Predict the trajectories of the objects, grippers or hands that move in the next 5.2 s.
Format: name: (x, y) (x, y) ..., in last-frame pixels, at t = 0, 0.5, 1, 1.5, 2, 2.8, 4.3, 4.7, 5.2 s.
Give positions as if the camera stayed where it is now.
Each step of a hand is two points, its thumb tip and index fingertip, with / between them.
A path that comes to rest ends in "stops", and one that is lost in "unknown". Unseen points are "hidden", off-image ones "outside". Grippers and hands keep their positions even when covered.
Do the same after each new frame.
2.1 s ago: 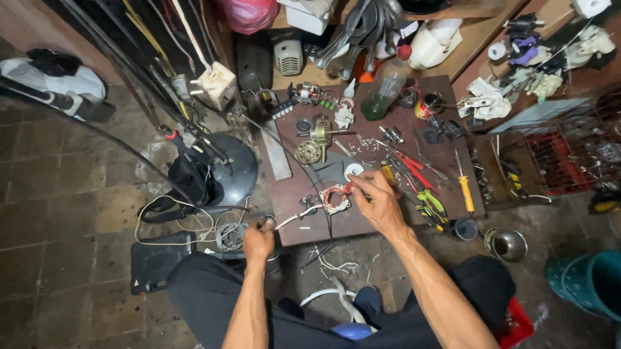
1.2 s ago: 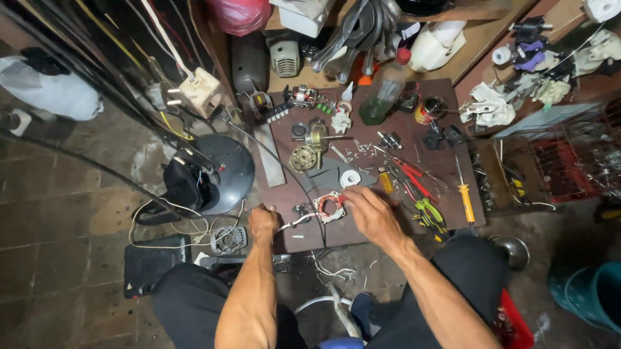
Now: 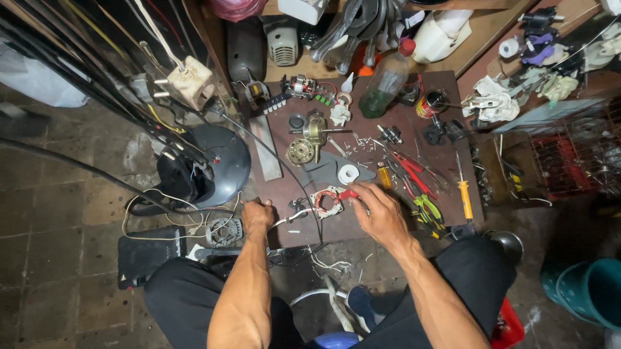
red-capped screwdriver: (349, 194) (344, 203) (343, 207) (340, 209) (344, 196) stops
right hand: (351, 198)/(347, 188) (345, 209)/(341, 198) (343, 212)/(338, 202) (340, 215)/(334, 204) (342, 201)/(339, 189) (344, 197)/(343, 186) (345, 199)/(340, 190) stops

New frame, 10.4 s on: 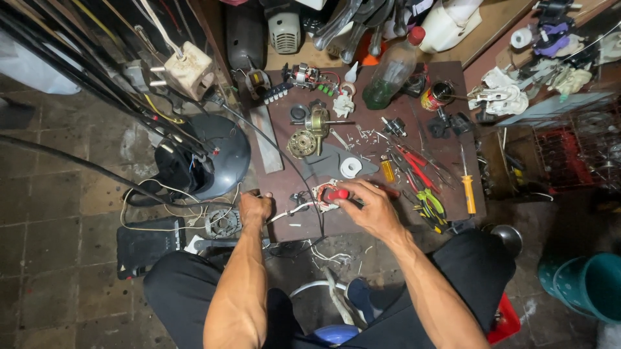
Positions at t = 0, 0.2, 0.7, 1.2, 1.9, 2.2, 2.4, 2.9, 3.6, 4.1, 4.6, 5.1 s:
left hand: (266, 194)/(257, 194) (266, 195)/(257, 194) (266, 194)/(257, 194) (266, 194)/(257, 194) (266, 194)/(257, 194) (267, 195)/(257, 193) (266, 194)/(257, 193) (267, 194)/(257, 193) (266, 195)/(257, 194) (266, 193)/(256, 191) (307, 225)/(305, 220) (335, 209)/(333, 189)

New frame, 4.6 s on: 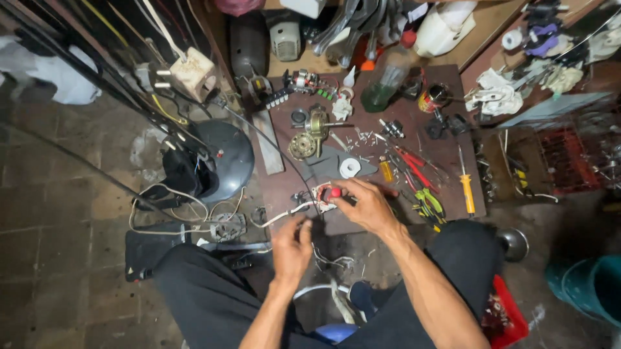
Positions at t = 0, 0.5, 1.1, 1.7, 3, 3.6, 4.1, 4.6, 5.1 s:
left hand: (306, 223)/(304, 219) (333, 209)/(330, 189) (334, 205)/(331, 190) (334, 204)/(329, 188) (334, 204)/(329, 187) (343, 203)/(336, 186) (282, 227)/(280, 223) (276, 243)/(273, 251) (278, 241)/(272, 248)
right hand: (332, 202)/(331, 188) (332, 208)/(332, 192) (344, 228)/(337, 189) (332, 233)/(331, 191) (339, 232)/(337, 194) (337, 210)/(335, 183) (335, 201)/(336, 185) (334, 196)/(339, 180) (335, 195)/(339, 182)

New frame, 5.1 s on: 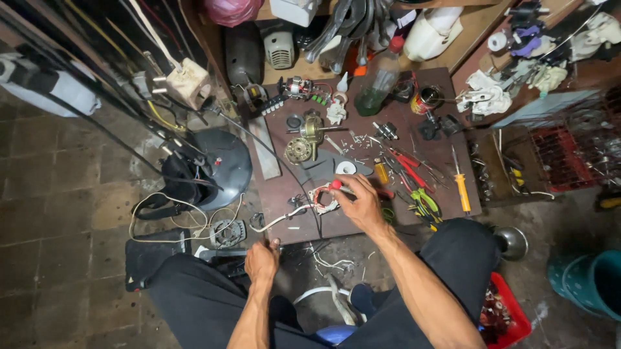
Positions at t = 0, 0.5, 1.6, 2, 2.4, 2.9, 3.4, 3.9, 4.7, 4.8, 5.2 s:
cream power socket block: (189, 83) (189, 83) (189, 83) (189, 83) (189, 83) (189, 83) (202, 80) (226, 80) (247, 76) (247, 75) (240, 77)
black plug with cord: (212, 105) (212, 105) (212, 105) (212, 105) (212, 105) (212, 105) (220, 103) (239, 106) (255, 103) (257, 102) (250, 106)
left hand: (277, 240)/(271, 247) (273, 242)/(268, 246) (272, 243)/(270, 247) (272, 241)/(270, 247) (273, 240)/(271, 245) (259, 209)/(259, 218) (229, 118)/(242, 122) (239, 126)/(249, 131) (253, 127)/(262, 126) (255, 128)/(264, 127) (245, 128)/(253, 127)

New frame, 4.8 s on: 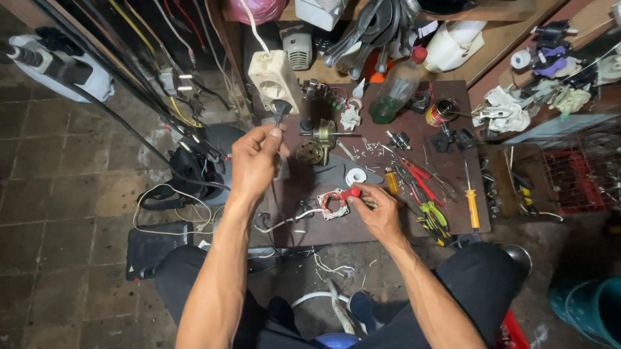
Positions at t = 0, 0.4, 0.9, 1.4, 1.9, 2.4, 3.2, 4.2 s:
cream power socket block: (274, 80) (266, 82) (234, 90) (248, 82) (245, 83) (243, 84) (239, 87) (236, 88)
black plug with cord: (280, 109) (273, 112) (248, 117) (260, 109) (251, 115) (247, 115) (246, 118) (242, 118)
left hand: (276, 134)/(285, 133) (265, 133)/(273, 133) (269, 121)/(231, 116) (280, 121)/(245, 101) (274, 110)/(244, 109) (272, 112)/(241, 105) (269, 112)/(237, 107) (263, 110)/(233, 111)

